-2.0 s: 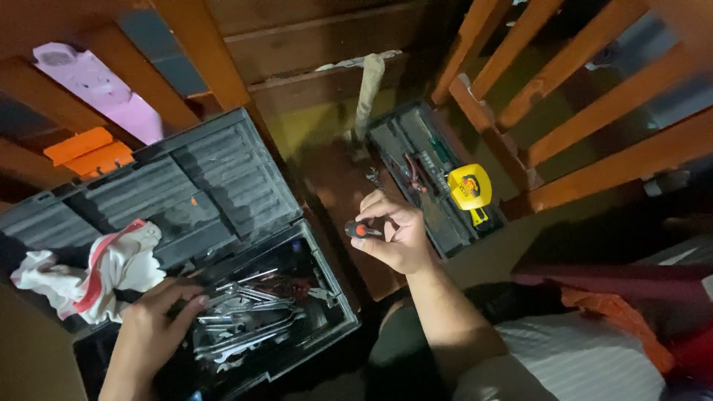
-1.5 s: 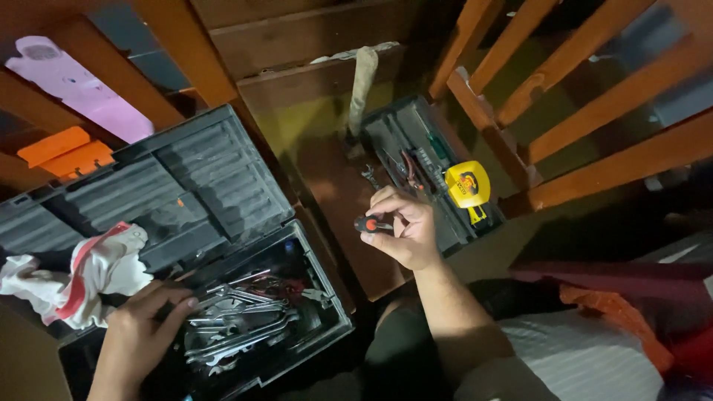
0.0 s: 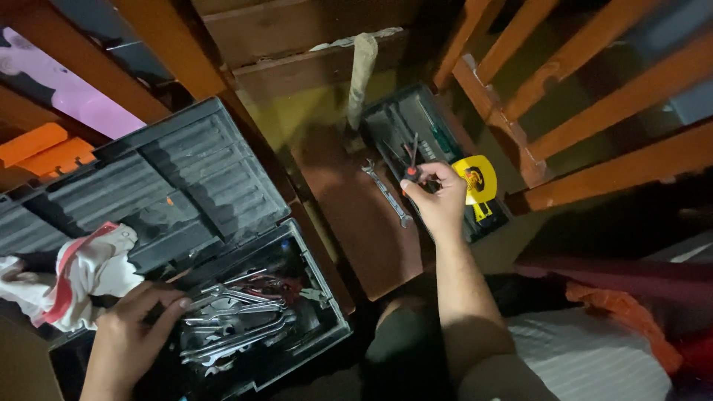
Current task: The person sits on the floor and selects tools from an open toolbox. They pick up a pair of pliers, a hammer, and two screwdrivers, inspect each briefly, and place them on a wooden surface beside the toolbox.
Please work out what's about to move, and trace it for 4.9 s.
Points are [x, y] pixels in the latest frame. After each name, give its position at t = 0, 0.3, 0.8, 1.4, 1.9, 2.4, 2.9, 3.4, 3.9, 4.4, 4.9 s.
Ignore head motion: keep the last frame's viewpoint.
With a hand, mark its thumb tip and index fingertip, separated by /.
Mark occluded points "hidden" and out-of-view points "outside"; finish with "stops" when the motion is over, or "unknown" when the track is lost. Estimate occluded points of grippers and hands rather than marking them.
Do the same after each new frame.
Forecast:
left hand: [185, 304]/[185, 303] [185, 304]/[184, 302] [185, 305]/[185, 300] [186, 304]/[184, 301] [184, 305]/[184, 300] [184, 306]/[184, 300] [183, 308]/[184, 301] [182, 311]/[182, 303] [181, 314]/[178, 307] [188, 326]/[186, 308] [192, 326]/[185, 319]
right hand: [404, 181]/[414, 173] [412, 183]/[417, 178] [410, 186]/[420, 180] [408, 186]/[418, 181] [406, 182]/[415, 176] [392, 180]/[401, 169] [358, 192]/[366, 176] [325, 213]/[329, 192] [269, 251]/[271, 225] [212, 299]/[205, 279] [206, 320]/[201, 296]

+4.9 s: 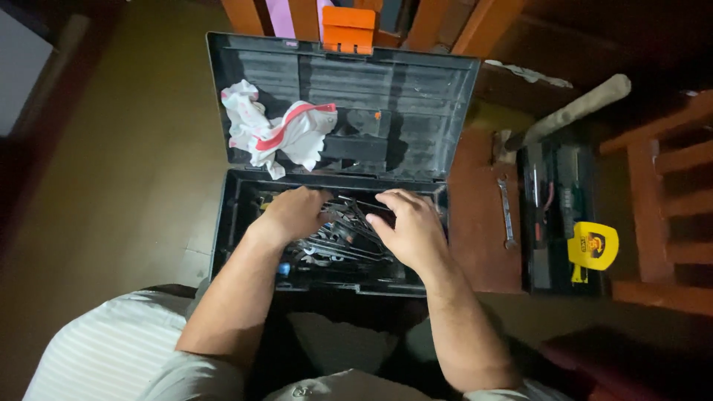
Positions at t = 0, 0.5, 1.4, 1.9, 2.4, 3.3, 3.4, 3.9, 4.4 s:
left hand: [331, 216]/[323, 208] [321, 227]/[313, 224] [318, 226]/[314, 228] [309, 223]/[307, 225] [313, 225]/[309, 223] [320, 202]/[316, 212] [319, 204]/[315, 213] [314, 213]/[315, 222] [304, 211]/[298, 222]
right hand: [373, 216]/[376, 197] [354, 227]/[352, 208] [361, 240]/[356, 226] [361, 250]/[362, 246] [357, 245]/[351, 230] [358, 247]/[357, 233] [359, 248]/[359, 233] [367, 245]/[368, 231] [371, 248]/[371, 230]

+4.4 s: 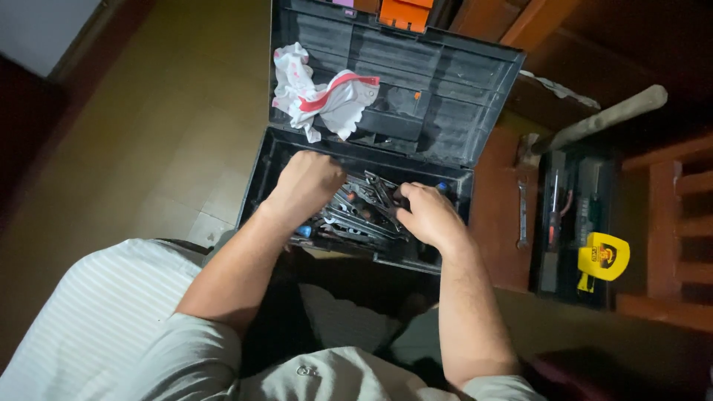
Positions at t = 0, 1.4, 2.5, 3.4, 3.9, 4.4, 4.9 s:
large black and orange flathead screwdriver: [351, 197] [394, 160] [409, 153] [427, 157] [426, 162] stops
left hand: [337, 174]/[328, 184] [353, 147]/[352, 136] [345, 144]/[332, 131] [365, 170]/[360, 161] [364, 171]/[361, 163] [366, 170]/[362, 164] [367, 168]/[367, 166]
right hand: [398, 214]/[398, 200] [416, 179]/[428, 156] [451, 172]/[466, 144] [469, 170]/[485, 154] [465, 171]/[480, 151] [460, 175]/[476, 153] [455, 174]/[485, 159]

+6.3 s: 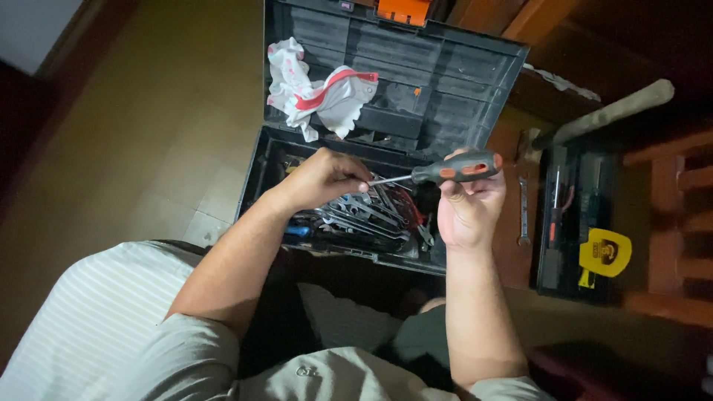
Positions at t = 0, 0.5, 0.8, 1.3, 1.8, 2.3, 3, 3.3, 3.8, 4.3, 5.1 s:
large black and orange flathead screwdriver: [423, 175] [400, 183] [385, 181] [381, 183] [391, 171] [411, 157] [424, 164] [426, 165] [431, 165] [432, 167] [466, 162]
left hand: [369, 189]/[370, 186] [370, 200]/[373, 190] [375, 199]/[379, 175] [372, 210]/[373, 169] [369, 177]/[371, 154] [366, 170]/[363, 143] [371, 178]/[370, 144] [371, 178]/[371, 147] [370, 184]/[370, 154] [374, 182]/[376, 156] [371, 164]/[370, 162]
right hand: [441, 180]/[471, 166] [390, 196]/[418, 174] [377, 189]/[397, 173] [383, 187]/[382, 175] [393, 176]/[395, 165] [410, 172]/[415, 169] [414, 174]/[428, 154] [416, 175]/[430, 152] [421, 175]/[433, 151] [423, 175]/[436, 152] [454, 171]/[470, 151]

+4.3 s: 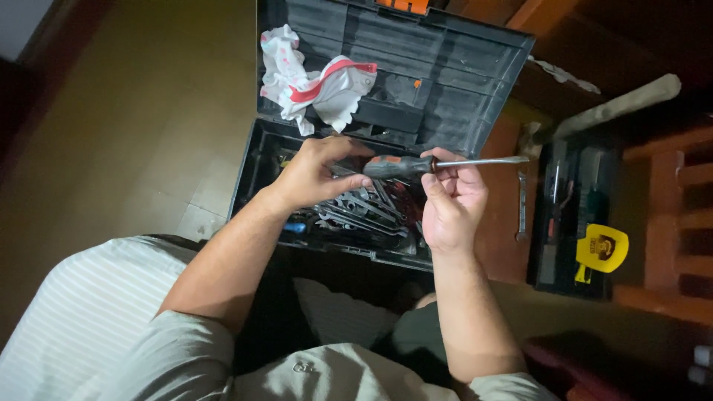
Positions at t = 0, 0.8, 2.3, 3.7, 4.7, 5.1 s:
large black and orange flathead screwdriver: [435, 165] [470, 160] [574, 191] [636, 221] [606, 210] [589, 208]
left hand: [374, 181]/[376, 153] [370, 162]/[369, 159] [383, 178]/[368, 173] [370, 177]/[372, 167] stops
right hand: [425, 174]/[438, 149] [457, 170]/[473, 149] [558, 197]/[582, 182] [623, 224]/[647, 220] [600, 212]/[610, 208] [583, 209]/[587, 209]

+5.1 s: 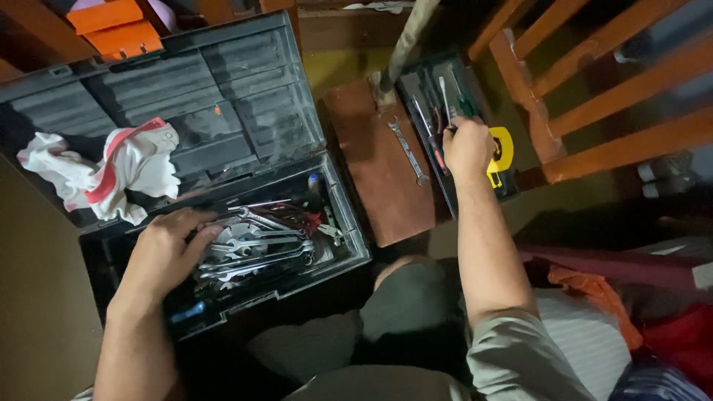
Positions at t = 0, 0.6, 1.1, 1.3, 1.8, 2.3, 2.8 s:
left hand: [217, 230]/[217, 217] [214, 229]/[215, 216] [213, 228]/[213, 215] [212, 228]/[213, 216] [208, 228]/[210, 216] [203, 229]/[202, 216] [201, 227]/[203, 216]

